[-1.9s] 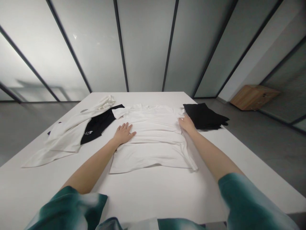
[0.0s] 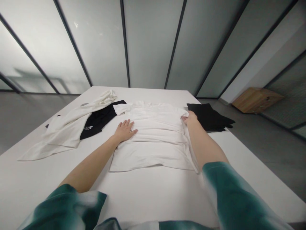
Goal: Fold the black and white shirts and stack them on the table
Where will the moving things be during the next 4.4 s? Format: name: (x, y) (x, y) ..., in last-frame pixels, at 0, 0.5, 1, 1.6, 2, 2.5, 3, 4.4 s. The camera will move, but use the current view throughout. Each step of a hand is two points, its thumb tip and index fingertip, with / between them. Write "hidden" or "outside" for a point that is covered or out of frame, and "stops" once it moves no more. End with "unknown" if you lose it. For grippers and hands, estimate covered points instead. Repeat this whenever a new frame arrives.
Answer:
right hand: (186, 112)/(187, 111) (173, 106)/(171, 102) (157, 119)/(159, 115) (166, 127)/(166, 122) (166, 127)/(166, 121) (166, 127)/(166, 122) (166, 127)/(166, 122) (155, 127)/(160, 119)

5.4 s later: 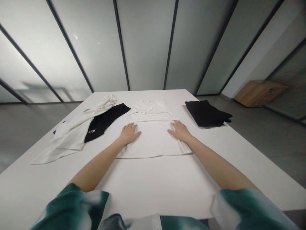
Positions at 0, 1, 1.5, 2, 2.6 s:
white T-shirt: (153, 127) (154, 127) (153, 123) (152, 121) (152, 118)
left hand: (139, 131)/(136, 125) (134, 131)/(134, 132) (138, 131)/(136, 128) (139, 133)/(138, 132) (130, 131)/(134, 127)
right hand: (169, 130)/(171, 123) (177, 126)/(175, 127) (169, 132)/(169, 128) (169, 132)/(169, 130) (175, 129)/(172, 126)

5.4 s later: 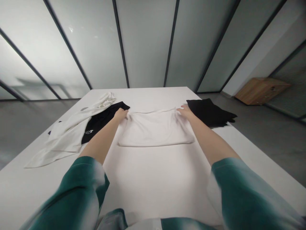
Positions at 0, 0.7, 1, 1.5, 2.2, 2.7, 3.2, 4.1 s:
left hand: (128, 111)/(126, 113) (125, 127)/(125, 122) (134, 128)/(132, 122) (145, 130)/(139, 121) (147, 135)/(140, 128) (139, 117)/(138, 114) (139, 116)/(138, 112) (144, 125)/(142, 122)
right hand: (177, 109)/(177, 108) (183, 124)/(181, 120) (176, 126)/(177, 121) (164, 128)/(166, 121) (168, 133)/(168, 124) (167, 124)/(168, 118) (164, 132)/(164, 123) (175, 126)/(178, 124)

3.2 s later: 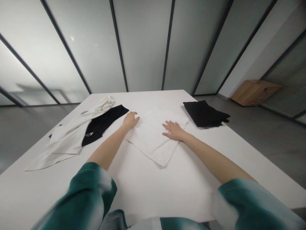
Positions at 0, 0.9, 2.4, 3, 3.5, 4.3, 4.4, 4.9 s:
white T-shirt: (155, 134) (156, 134) (156, 121) (153, 124) (155, 128) (153, 131) (153, 131) (154, 127)
left hand: (138, 118)/(136, 115) (143, 127)/(141, 124) (136, 120)/(138, 117) (148, 129)/(146, 122) (149, 129)/(145, 126) (146, 127)/(143, 120) (146, 127)/(141, 117) (145, 117)/(146, 114)
right hand: (162, 134)/(162, 125) (173, 127)/(175, 126) (178, 120)/(177, 119) (162, 127)/(163, 121) (167, 122)/(170, 116) (163, 125)/(165, 124) (162, 123)/(163, 122) (165, 117)/(165, 115)

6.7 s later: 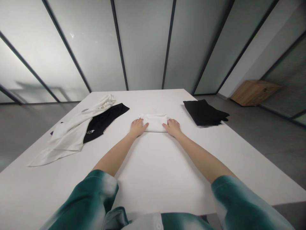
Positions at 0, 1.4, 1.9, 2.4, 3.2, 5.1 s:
white T-shirt: (155, 123) (184, 109) (205, 104) (206, 106) (208, 108) (208, 108)
right hand: (164, 124)/(166, 124) (188, 107)/(191, 100) (213, 104)/(216, 99) unknown

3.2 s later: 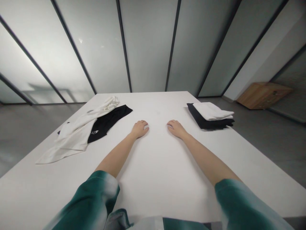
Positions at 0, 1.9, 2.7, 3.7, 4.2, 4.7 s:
off-white shirt: (79, 130) hidden (147, 123) (159, 127) (159, 131) (149, 114)
right hand: (169, 127)/(166, 126) (168, 127)/(167, 126) (171, 123)/(170, 124) (188, 108)/(185, 109) (186, 129)/(184, 124) (175, 95)/(176, 88)

